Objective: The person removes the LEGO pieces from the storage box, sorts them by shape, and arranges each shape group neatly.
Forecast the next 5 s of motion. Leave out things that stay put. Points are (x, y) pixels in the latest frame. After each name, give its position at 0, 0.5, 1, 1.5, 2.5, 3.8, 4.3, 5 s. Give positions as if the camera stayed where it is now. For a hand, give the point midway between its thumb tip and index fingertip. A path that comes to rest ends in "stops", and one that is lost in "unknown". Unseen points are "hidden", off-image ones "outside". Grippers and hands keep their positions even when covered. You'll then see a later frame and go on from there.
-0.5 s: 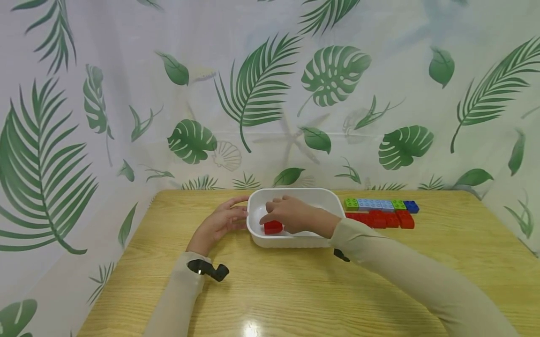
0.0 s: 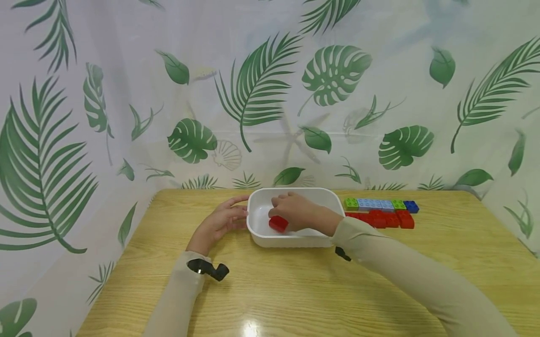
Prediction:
red LEGO brick: (278, 224) (277, 223) (277, 223) (283, 215) (344, 187) (422, 217) stops
right hand: (285, 221) (282, 219) (283, 219) (289, 213) (347, 186) (419, 211) (421, 218) (422, 218)

